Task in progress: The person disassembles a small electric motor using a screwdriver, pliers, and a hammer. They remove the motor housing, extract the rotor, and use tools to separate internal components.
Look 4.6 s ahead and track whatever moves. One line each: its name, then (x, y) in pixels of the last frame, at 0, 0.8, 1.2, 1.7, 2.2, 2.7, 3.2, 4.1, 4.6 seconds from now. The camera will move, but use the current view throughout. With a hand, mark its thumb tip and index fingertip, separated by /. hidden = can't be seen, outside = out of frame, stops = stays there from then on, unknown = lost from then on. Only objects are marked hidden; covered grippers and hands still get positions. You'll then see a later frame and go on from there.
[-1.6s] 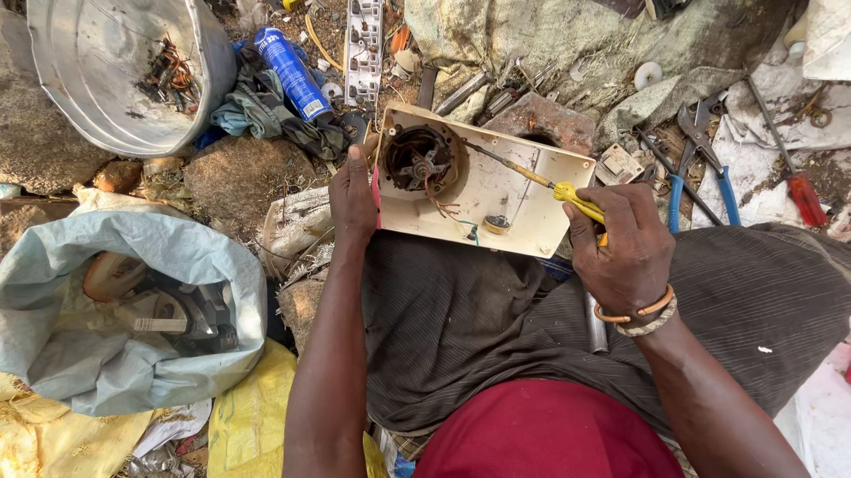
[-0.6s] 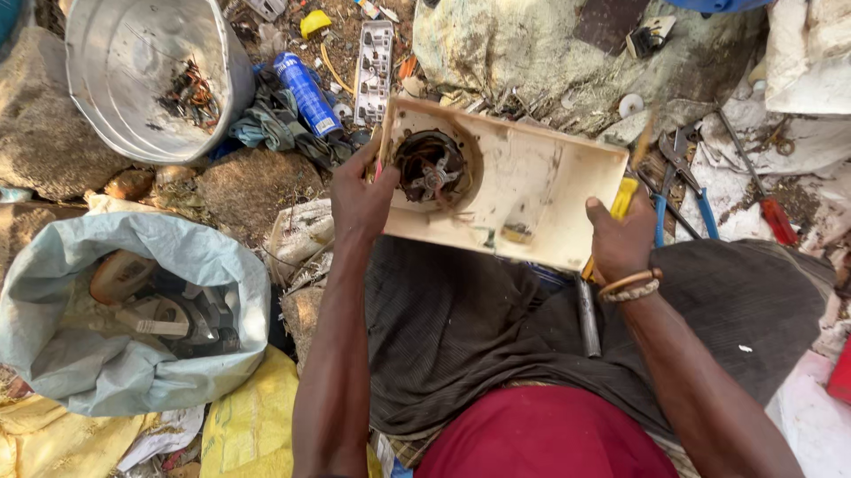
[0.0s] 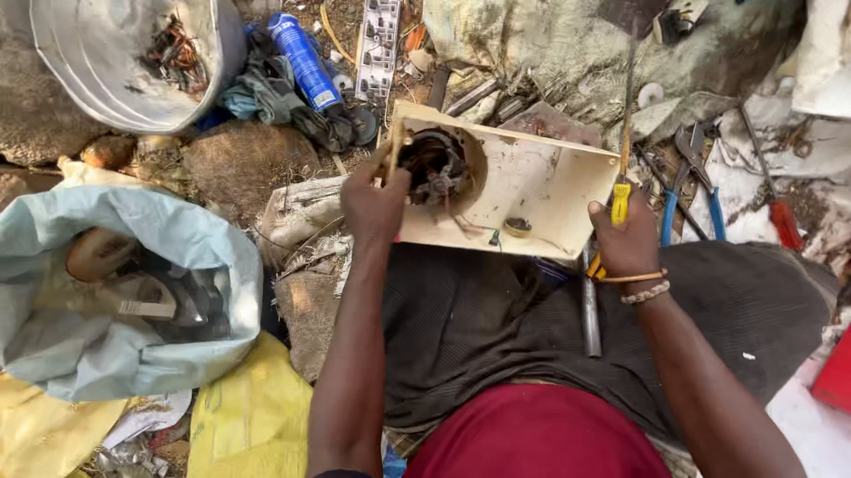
cream rectangular plastic housing: (503, 183) (466, 179) (497, 185) (530, 171) (542, 164) (548, 165) (550, 166) (561, 166) (561, 158)
yellow-handled screwdriver: (622, 183) (517, 161) (507, 105) (544, 84) (556, 76) (560, 76) hidden hidden (564, 75)
small metal electric motor: (432, 165) (424, 156) (464, 153) (495, 137) (507, 131) (513, 131) (516, 132) (526, 132) (525, 131)
left hand: (398, 182)/(386, 157) (398, 143)/(402, 99) (432, 140)/(482, 94) (463, 129)/(510, 83) (475, 122)/(520, 80) (479, 123)/(524, 83) (485, 125)/(518, 63) (496, 121)/(528, 56) (495, 125)/(523, 60)
right hand: (593, 208)/(604, 199) (529, 180)/(550, 165) (512, 116)/(519, 92) (550, 101)/(557, 73) (555, 100)/(568, 65) (559, 97)/(570, 67) (557, 76)/(563, 60) (572, 88)/(576, 77) (567, 82)/(570, 62)

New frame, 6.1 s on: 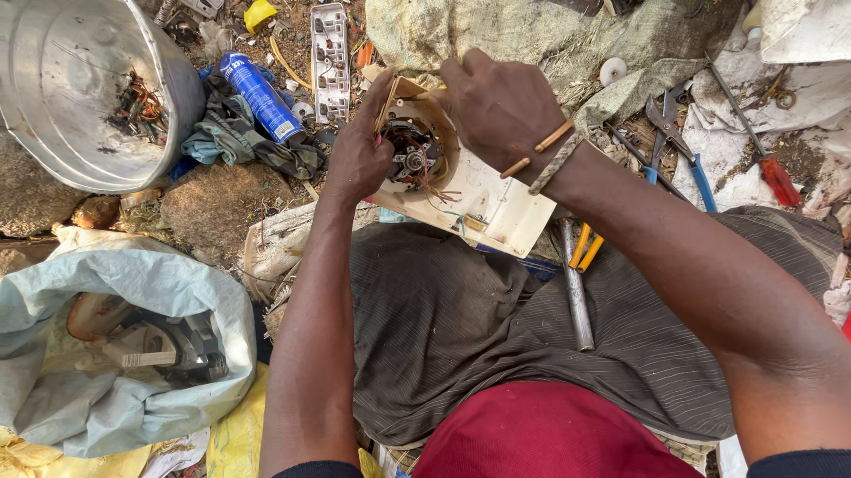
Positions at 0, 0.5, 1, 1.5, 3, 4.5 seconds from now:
cream rectangular plastic housing: (461, 175) (458, 179) (462, 177) (472, 188) (548, 244) (189, 272)
yellow-handled screwdriver: (439, 88) (437, 92) (495, 127) (567, 212) (663, 68) (663, 68)
small metal electric motor: (412, 153) (412, 155) (411, 158) (411, 160) (455, 156) (412, 118)
left hand: (378, 152)/(387, 72) (378, 149)/(389, 71) (373, 155)/(363, 83) (385, 181)/(362, 132) (412, 231)/(395, 199) outside
right hand: (436, 108)/(462, 88) (429, 109)/(460, 93) (525, 151)/(521, 124) (552, 231)/(557, 224) (613, 299)/(619, 236) (294, 280)/(286, 232)

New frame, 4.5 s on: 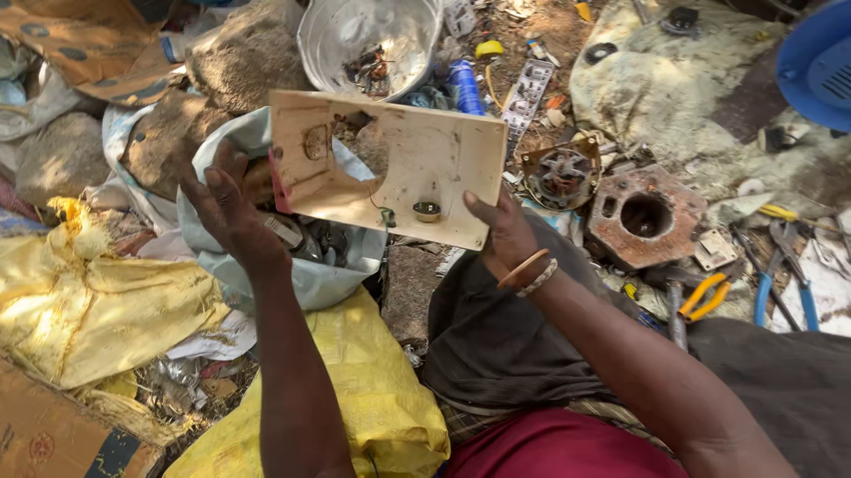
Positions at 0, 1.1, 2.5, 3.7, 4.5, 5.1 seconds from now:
small metal electric motor: (560, 175) (560, 175) (565, 171) (567, 173) (670, 211) (691, 222)
round cream plastic motor mount: (535, 170) (535, 170) (564, 177) (564, 179) (714, 230) (681, 238)
left hand: (207, 184)/(183, 152) (708, 148)/(683, 124) (588, 182)/(577, 152) (586, 187)/(578, 157) (671, 220)/(663, 185) (704, 212)/(685, 170)

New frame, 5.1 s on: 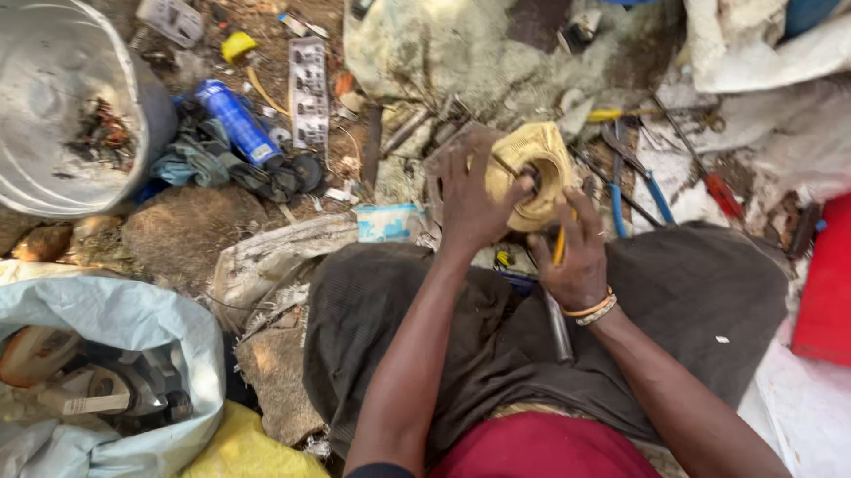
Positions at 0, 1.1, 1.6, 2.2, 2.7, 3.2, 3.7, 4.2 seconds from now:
yellow-handled screwdriver: (622, 114) (622, 114) (622, 114) (619, 118) (664, 145) (665, 226) (641, 237) (558, 243)
small metal electric motor: (521, 181) (529, 152) (531, 154) (534, 159) (534, 160) (533, 163) (536, 160) (523, 154)
round cream plastic motor mount: (532, 173) (529, 151) (528, 155) (532, 157) (534, 159) (534, 161) (537, 158) (532, 153)
left hand: (521, 183)/(488, 139) (515, 139)/(504, 114) (515, 143)/(504, 119) (517, 148)/(507, 124) (519, 147)/(505, 126) (520, 145)/(505, 128) (519, 154)/(510, 131) (508, 135)/(497, 122)
right hand: (527, 243)/(557, 200) (625, 165)/(644, 156) (629, 164)/(652, 154) (583, 116)/(609, 105) (665, 113)/(679, 109) (667, 245)/(651, 217) (643, 255)/(627, 218) (550, 250)/(564, 222)

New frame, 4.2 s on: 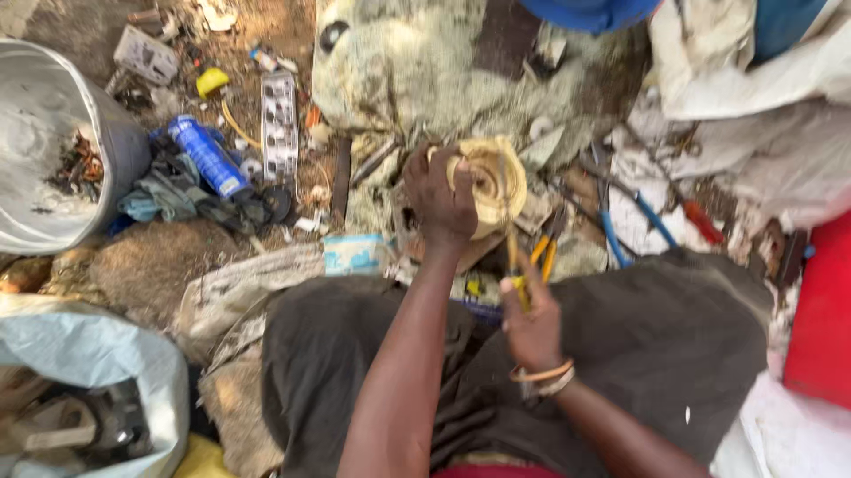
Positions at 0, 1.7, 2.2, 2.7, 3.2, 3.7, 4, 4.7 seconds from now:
yellow-handled screwdriver: (517, 272) (545, 267) (545, 267) (545, 267) (545, 267) (545, 267) (545, 267) (589, 258)
small metal electric motor: (476, 183) (476, 214) (458, 218) (458, 218) (456, 216) (459, 219) stops
orange-handled pliers: (545, 250) (545, 250) (545, 250) (545, 250) (535, 273) (519, 269) stops
left hand: (460, 164)/(452, 150) (486, 221)/(488, 180) (455, 332)/(440, 302) (259, 303)/(225, 280) (396, 199)/(398, 190) (427, 217)/(424, 206) (432, 211)/(424, 202) (467, 248)/(438, 198)
right hand: (506, 280)/(522, 251) outside (654, 351)/(656, 333) (553, 294)/(557, 276) (519, 283)/(539, 248) (444, 240)/(486, 198) (509, 230)/(532, 203) (575, 269)/(593, 231)

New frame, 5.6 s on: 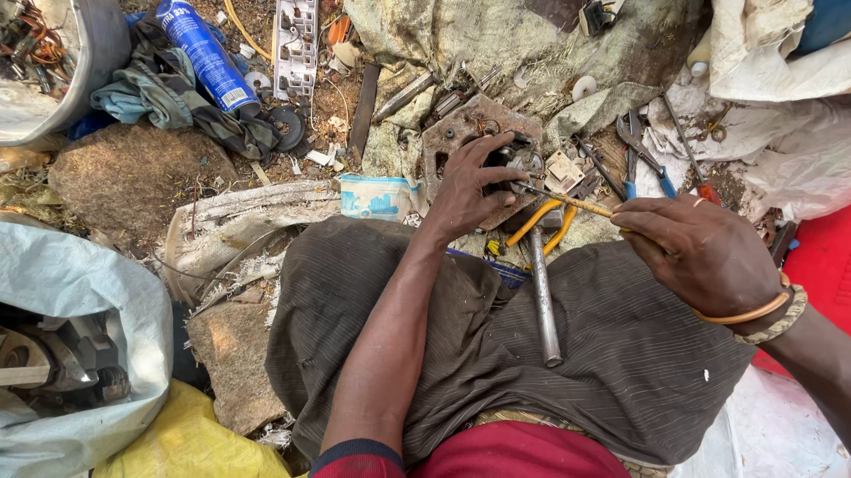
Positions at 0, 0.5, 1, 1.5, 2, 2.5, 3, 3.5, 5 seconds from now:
yellow-handled screwdriver: (614, 215) (616, 209) (608, 207) (610, 207) (614, 194) (607, 211) (594, 237) (608, 241) (617, 215)
left hand: (516, 206)/(527, 184) (515, 205)/(528, 184) (521, 210)/(528, 152) (518, 217)/(516, 132) (515, 210)/(508, 129) (515, 212)/(506, 134) (512, 209)/(494, 137) (498, 205)/(491, 159) (495, 180)/(492, 169)
right hand: (629, 243)/(621, 222) (628, 230)/(623, 207) (631, 235)/(622, 204) (622, 220)/(624, 203) (637, 214)/(607, 184) (634, 223)/(658, 203) (620, 236)/(631, 219) (627, 232)/(651, 223) (644, 209)/(681, 204)

